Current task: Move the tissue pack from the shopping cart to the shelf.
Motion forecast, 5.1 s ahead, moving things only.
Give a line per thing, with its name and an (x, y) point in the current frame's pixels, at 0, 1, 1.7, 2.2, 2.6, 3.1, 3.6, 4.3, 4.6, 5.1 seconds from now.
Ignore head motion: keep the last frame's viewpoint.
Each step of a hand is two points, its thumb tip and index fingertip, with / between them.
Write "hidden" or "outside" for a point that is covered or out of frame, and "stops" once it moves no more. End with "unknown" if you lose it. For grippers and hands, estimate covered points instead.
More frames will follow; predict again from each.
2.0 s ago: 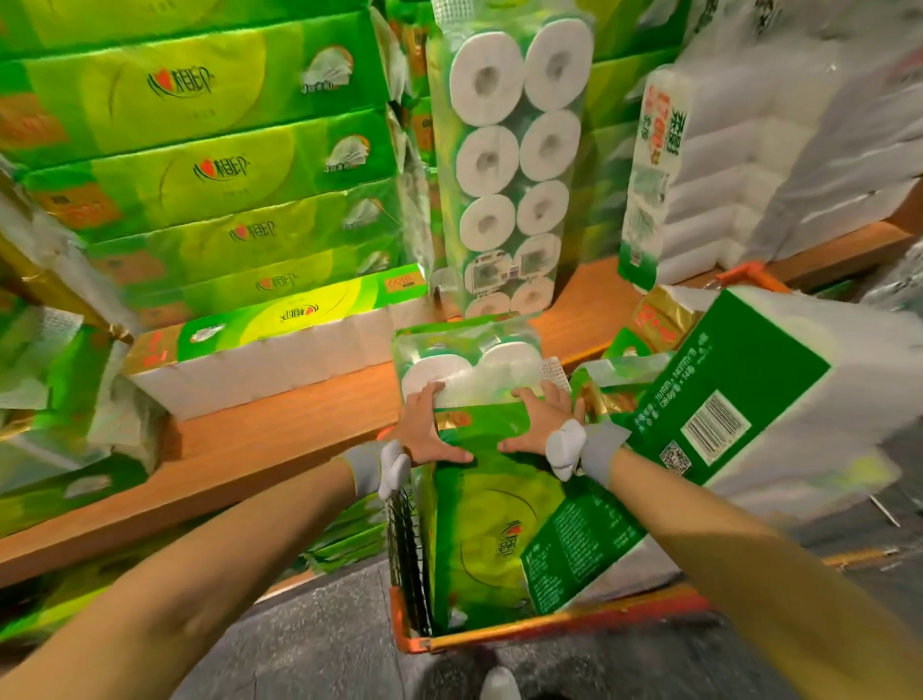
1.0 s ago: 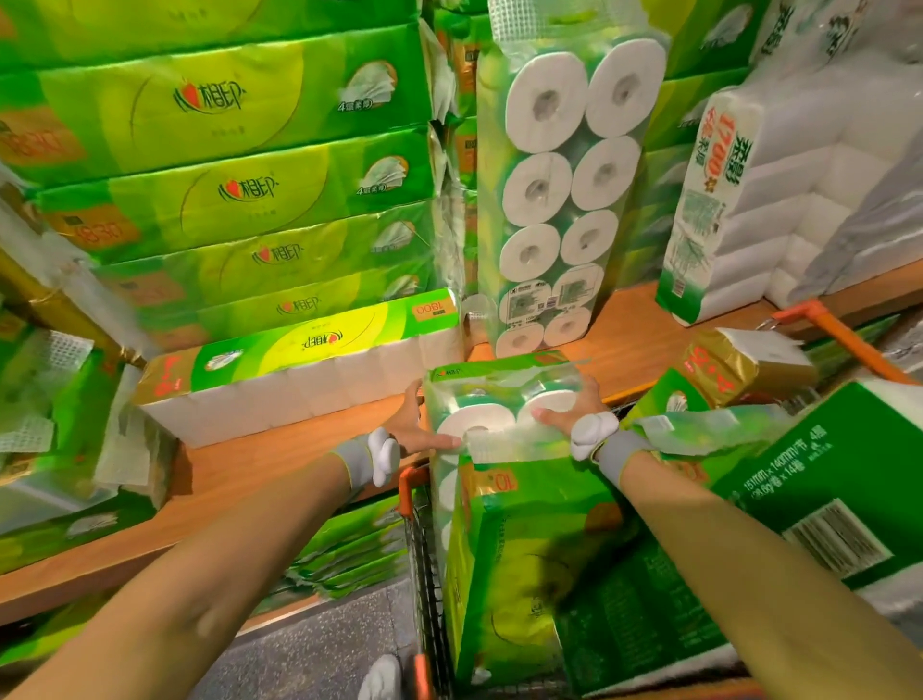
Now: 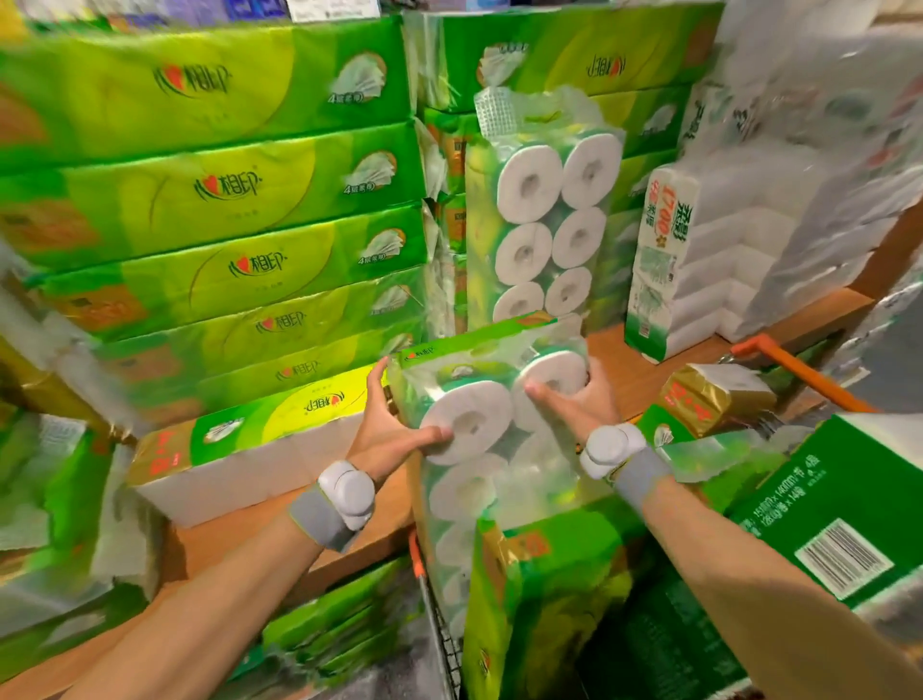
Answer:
clear-sided pack of toilet rolls: (498, 462) (421, 386) (171, 262) (172, 309) (184, 336) (235, 349) (253, 364) (259, 360) (238, 370) (284, 365)
green toilet paper pack: (548, 606) (548, 606) (548, 606) (548, 606) (548, 606) (548, 606) (548, 606) (548, 606) (548, 606) (526, 570)
left hand: (453, 433)/(397, 356) (307, 315)/(243, 208) outside outside outside unknown
right hand: (526, 385)/(564, 361) (465, 322)/(480, 296) (145, 187)/(124, 78) (128, 255)/(100, 161) (207, 318)/(184, 246) (275, 357)/(273, 298) (300, 354)/(346, 294) (298, 354)/(372, 303) (380, 381)/(421, 328) (570, 477)/(593, 440)

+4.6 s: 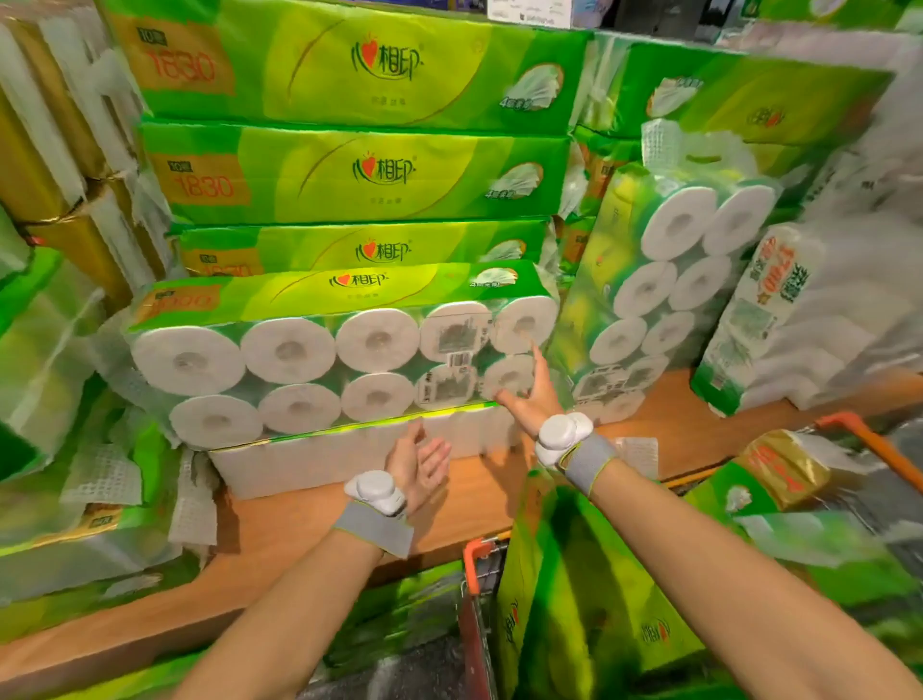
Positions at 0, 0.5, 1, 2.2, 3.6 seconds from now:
clear-sided pack of toilet rolls: (346, 354) (321, 380) stops
green toilet paper pack: (598, 592) (613, 616) (602, 604) (591, 585) (584, 420)
left hand: (420, 420)/(431, 427) (577, 502)/(533, 475) (571, 513)/(520, 459) (570, 543)/(516, 486) (469, 324)/(412, 262)
right hand: (489, 390)/(534, 342) (676, 526)/(697, 489) (661, 565)/(684, 536) (630, 510)/(657, 521) (641, 238)/(650, 231)

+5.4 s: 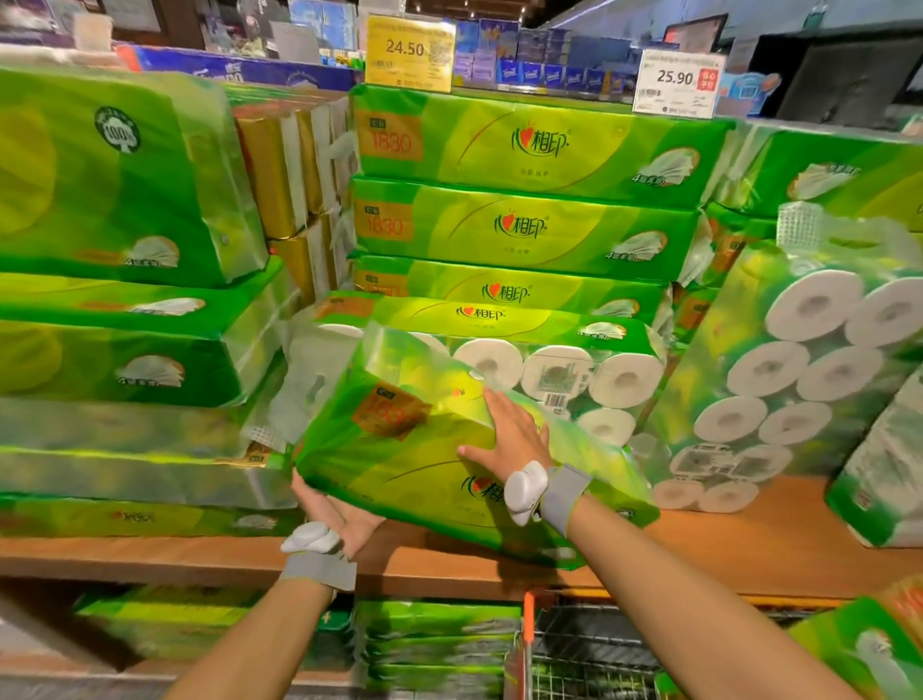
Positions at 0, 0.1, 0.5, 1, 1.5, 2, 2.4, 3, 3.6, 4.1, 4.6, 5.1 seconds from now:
green toilet paper pack: (469, 455) (470, 452) (467, 494) (465, 495) (463, 493) (463, 490) (454, 492) stops
right hand: (455, 445)/(484, 384) (456, 451)/(480, 394) (447, 506)/(452, 454) (487, 507)/(518, 457) (504, 497)/(536, 448) (507, 500)/(535, 446) (585, 547)/(609, 494) outside outside outside outside (758, 657)/(793, 593)

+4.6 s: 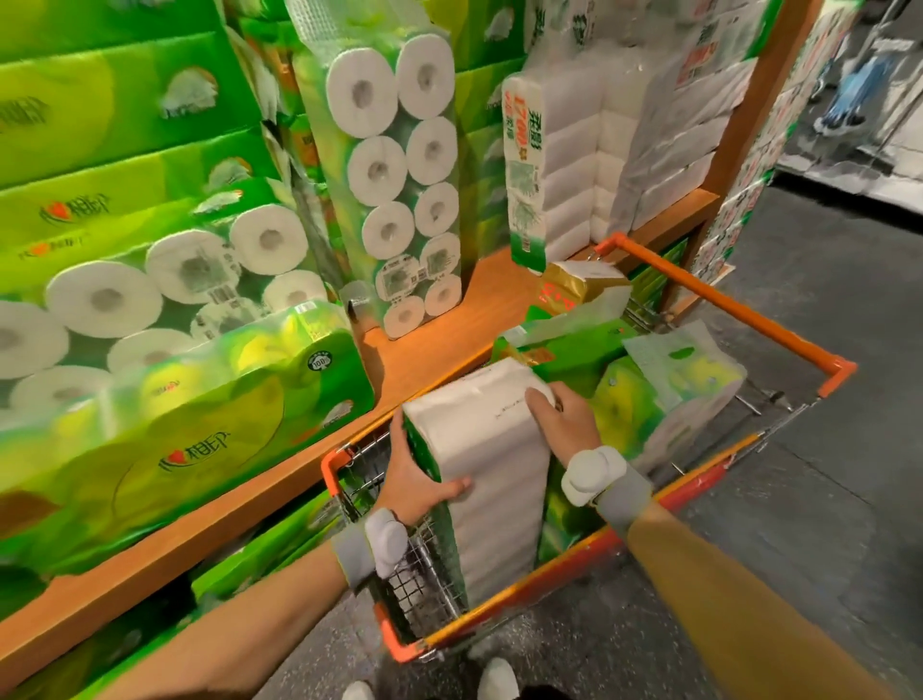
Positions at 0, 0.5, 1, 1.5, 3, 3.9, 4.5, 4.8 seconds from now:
white coreless roll pack with green side: (487, 476) (365, 433) (223, 371) (110, 357) outside outside outside (137, 160)
left hand: (475, 480)/(408, 403) (321, 387)/(269, 316) (74, 319)/(76, 255) outside outside outside outside (113, 329)/(90, 303)
right hand: (526, 393)/(535, 413) (387, 384)/(412, 329) (283, 391)/(314, 294) (130, 342)/(143, 222) outside (120, 237)/(158, 154) (134, 237)/(159, 152) (190, 254)/(209, 193)

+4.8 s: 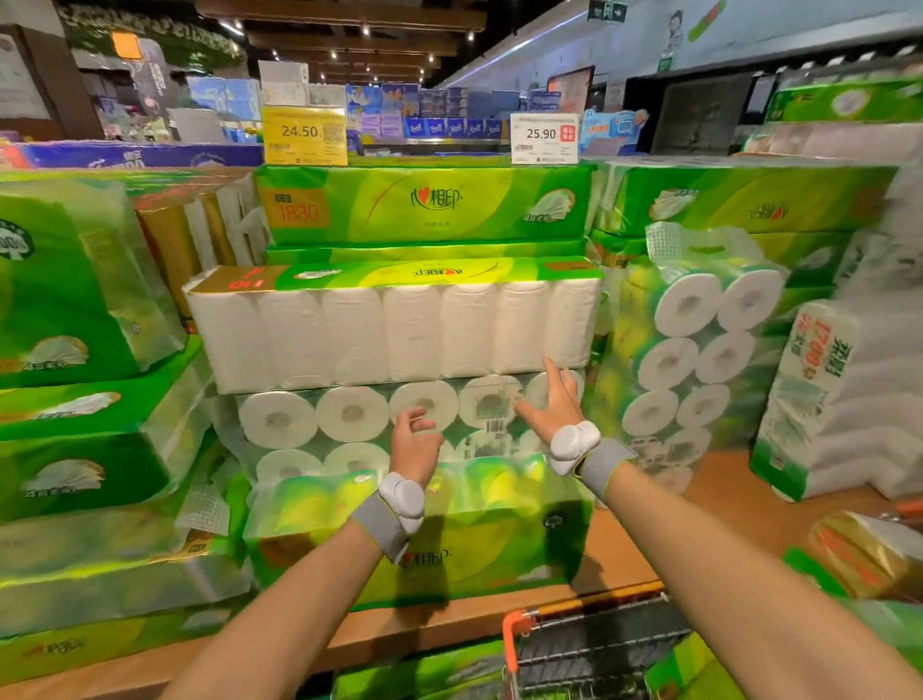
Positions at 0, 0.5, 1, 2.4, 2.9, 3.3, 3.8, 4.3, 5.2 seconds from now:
larger green toilet paper pack: outside outside outside outside outside outside (829, 699) (772, 693) outside
left hand: (432, 438)/(426, 412) (685, 607)/(687, 590) outside/(866, 662) (745, 696)/(681, 574) (691, 659)/(670, 551) (736, 654)/(738, 557) (655, 645)/(680, 574) (605, 653)/(633, 589) (641, 686)/(667, 626)
right hand: (515, 401)/(543, 356) (799, 585)/(825, 543) outside (848, 689)/(879, 612) (766, 657)/(763, 559) (752, 678)/(741, 583) outside/(687, 597) outside/(644, 594) outside/(681, 630)

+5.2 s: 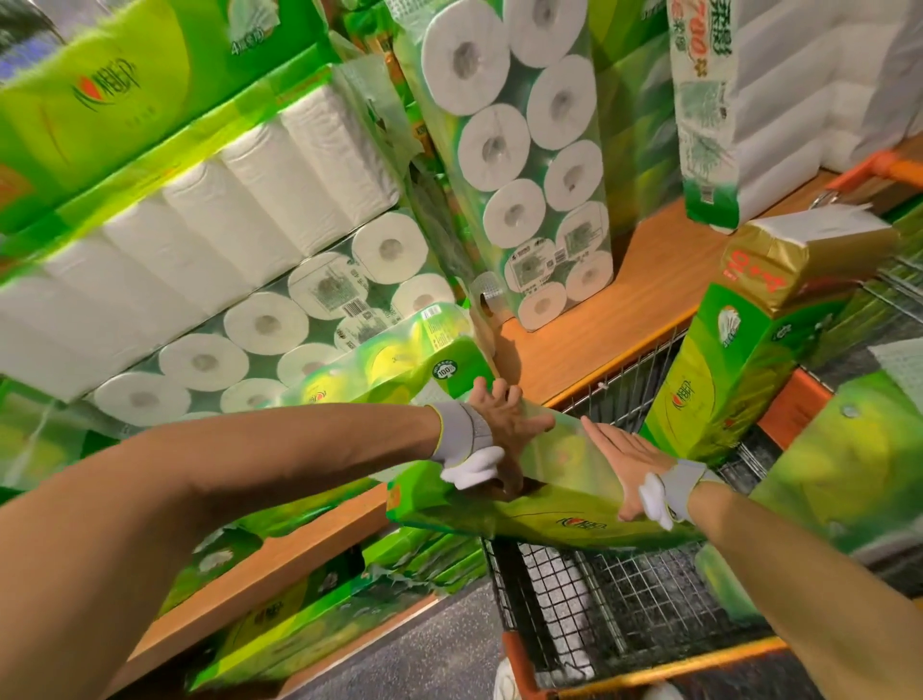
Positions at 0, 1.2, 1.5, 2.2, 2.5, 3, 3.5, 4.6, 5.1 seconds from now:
larger green toilet paper pack: (541, 488) (253, 380) (189, 357) (243, 349) (243, 344) (236, 346) (236, 350) (212, 363) (209, 380)
left hand: (517, 482)/(545, 420) (86, 436)/(114, 342) (35, 436)/(55, 350) (106, 427)/(113, 346) (167, 392)/(155, 311) (165, 379)/(146, 309) (143, 409)/(136, 321) (234, 353)/(215, 277) (455, 354)/(473, 290)
right hand: (614, 520)/(586, 413) (344, 350)/(261, 262) (264, 331)/(186, 265) (243, 347)/(208, 284) (279, 342)/(216, 282) (248, 338)/(207, 287) (241, 340)/(200, 292) (306, 305)/(280, 245) (574, 302)/(579, 235)

